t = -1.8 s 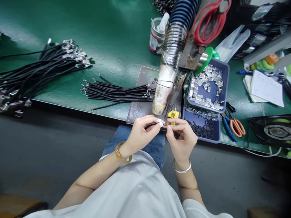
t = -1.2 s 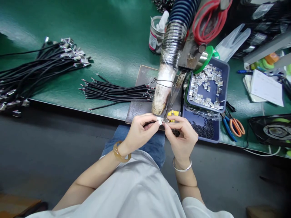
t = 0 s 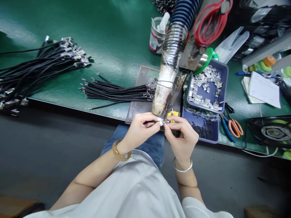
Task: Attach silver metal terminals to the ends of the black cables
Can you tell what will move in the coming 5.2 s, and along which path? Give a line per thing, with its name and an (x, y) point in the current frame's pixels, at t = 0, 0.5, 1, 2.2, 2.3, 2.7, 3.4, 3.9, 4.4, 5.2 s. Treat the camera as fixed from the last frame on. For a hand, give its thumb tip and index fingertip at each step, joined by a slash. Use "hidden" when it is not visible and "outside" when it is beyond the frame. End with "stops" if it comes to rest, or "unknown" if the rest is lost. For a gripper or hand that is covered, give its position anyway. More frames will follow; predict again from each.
black cable: (150, 123) (150, 124) (147, 138) (148, 127) (149, 126) (151, 123) (151, 127) (148, 129) (149, 126) (148, 126)
silver metal terminal: (165, 121) (165, 123) (165, 140) (164, 126) (165, 126) (166, 121) (164, 126) (163, 126) (165, 122) (164, 124)
thin solder wire: hidden hidden (187, 105) (177, 118) (178, 114) (180, 105) (177, 105) hidden hidden hidden
left hand: (160, 123)/(163, 126) (161, 124)/(163, 129) (159, 141)/(163, 144) (161, 129)/(158, 133) (162, 128)/(159, 132) (164, 124)/(163, 128) (162, 129)/(163, 132) (160, 127)/(163, 129) (159, 123)/(163, 125) (159, 123)/(163, 124)
right hand: (166, 125)/(166, 129) (167, 126)/(166, 131) (169, 121)/(175, 130) (179, 135)/(180, 131) (173, 135)/(172, 134) (168, 128)/(167, 132) (169, 129)/(167, 131) (166, 129)/(166, 131) (167, 127)/(166, 129) (165, 130)/(164, 131)

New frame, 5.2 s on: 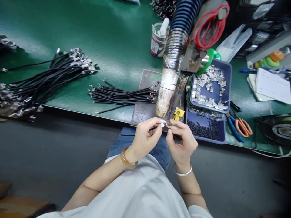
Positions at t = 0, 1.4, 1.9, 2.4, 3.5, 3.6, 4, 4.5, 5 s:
black cable: (153, 128) (153, 129) (155, 135) (157, 147) (156, 136) (155, 136) (154, 136) (154, 138) (152, 128)
silver metal terminal: (168, 125) (169, 125) (169, 132) (176, 158) (175, 129) (174, 129) (174, 129) (173, 134) (166, 126)
thin solder wire: hidden hidden hidden (205, 111) (182, 105) (182, 105) (181, 106) (180, 108) (175, 128)
left hand: (163, 125)/(168, 125) (165, 125)/(168, 125) (167, 133)/(167, 136) (174, 156)/(169, 157) (167, 134)/(167, 138) (167, 134)/(166, 138) (166, 134)/(165, 139) (169, 137)/(171, 139) (166, 127)/(166, 131)
right hand: (170, 131)/(169, 132) (170, 130)/(170, 131) (172, 135)/(174, 132) (202, 123)/(202, 125) (177, 131)/(173, 136) (176, 132)/(172, 136) (175, 131)/(172, 136) (176, 133)/(174, 132) (177, 133)/(177, 133)

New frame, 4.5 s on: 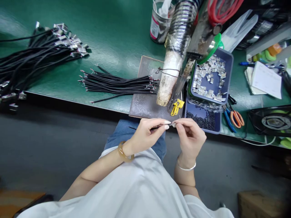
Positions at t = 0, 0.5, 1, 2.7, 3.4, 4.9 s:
black cable: (154, 128) (151, 119) (153, 119) (172, 141) (156, 133) (153, 119)
silver metal terminal: (173, 124) (166, 116) (170, 114) hidden hidden hidden
thin solder wire: (181, 98) (175, 119) hidden (199, 112) (214, 89) (195, 99)
left hand: (169, 127)/(171, 129) (166, 117)/(166, 121) (164, 114)/(168, 116) (166, 160)/(165, 165) (166, 138)/(166, 136) (167, 120)/(165, 120)
right hand: (176, 123)/(174, 122) (177, 123)/(177, 123) (172, 119)/(172, 120) (194, 141)/(201, 149) (223, 89)/(222, 88) (213, 101)/(213, 104)

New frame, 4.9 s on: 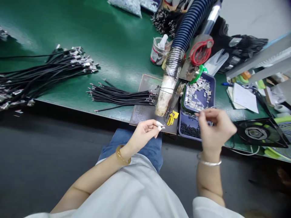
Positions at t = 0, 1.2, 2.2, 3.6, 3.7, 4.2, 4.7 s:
black cable: (152, 128) (153, 132) (153, 132) (153, 126) (153, 126) (153, 122) (154, 123)
silver metal terminal: (197, 114) (167, 128) (167, 127) (167, 125) (166, 126) (165, 122) (166, 121)
left hand: (164, 128)/(162, 129) (169, 133)/(167, 134) (167, 131)/(162, 138) (163, 127)/(161, 132) (163, 126)/(161, 131) (164, 122)/(164, 125) (163, 123)/(164, 126)
right hand: (201, 114)/(201, 116) (168, 132)/(167, 131) (168, 133)/(166, 131) (167, 132)/(168, 133) (168, 131)/(168, 132) (168, 128)/(168, 129) (168, 126)/(167, 127)

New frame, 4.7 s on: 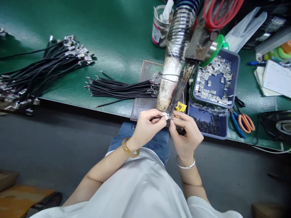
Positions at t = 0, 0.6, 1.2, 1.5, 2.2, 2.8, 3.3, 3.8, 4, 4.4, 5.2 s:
black cable: (156, 118) (156, 119) (157, 122) (157, 130) (154, 121) (155, 120) (153, 120) (96, 95) (56, 56) hidden hidden
black cable: hidden hidden hidden hidden hidden hidden hidden hidden hidden (122, 92) (124, 81)
silver metal terminal: (170, 116) (169, 117) (172, 121) (176, 130) (170, 118) (171, 117) (168, 118) (113, 89) (74, 57) hidden hidden
thin solder wire: hidden hidden (181, 100) (182, 103) (185, 102) (183, 99) (186, 99) (218, 116) (201, 108) (195, 104) (199, 106)
left hand: (166, 118)/(168, 122) (165, 119)/(168, 121) (168, 122)/(168, 127) (172, 131)/(172, 134) (167, 121)/(166, 125) (165, 118)/(168, 121) (163, 120)/(163, 124) (110, 92)/(111, 92) (75, 57)/(69, 52) (142, 97)/(143, 98) (125, 85)/(131, 80)
right hand: (172, 122)/(171, 123) (171, 121)/(171, 122) (174, 125)/(174, 125) (177, 125)/(179, 127) (172, 125)/(171, 126) (171, 123)/(171, 125) (171, 126)/(170, 129) (228, 143)/(250, 139) (206, 116)/(207, 118) (200, 110)/(200, 112) (204, 111)/(203, 113)

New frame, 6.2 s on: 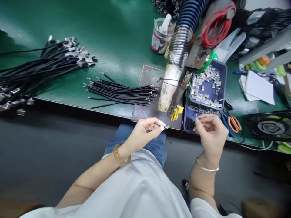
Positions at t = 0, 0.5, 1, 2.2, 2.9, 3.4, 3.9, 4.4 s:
black cable: (153, 127) (157, 128) (157, 129) (155, 124) (157, 119) (156, 123) (156, 120) (156, 121)
silver metal terminal: hidden (170, 124) (175, 123) (171, 122) (171, 117) (171, 120) stops
left hand: (166, 128)/(165, 129) (172, 129)/(169, 133) (172, 128)/(168, 130) (167, 124)/(167, 127) (169, 118)/(168, 121) (167, 121)/(168, 125) (167, 120)/(170, 122) (166, 120)/(169, 122)
right hand: (195, 120)/(198, 124) (172, 128)/(171, 127) (182, 129)/(180, 128) (174, 128)/(176, 128) (170, 124)/(171, 124) (171, 125)/(172, 126) (171, 122)/(171, 123) (170, 125)/(172, 127)

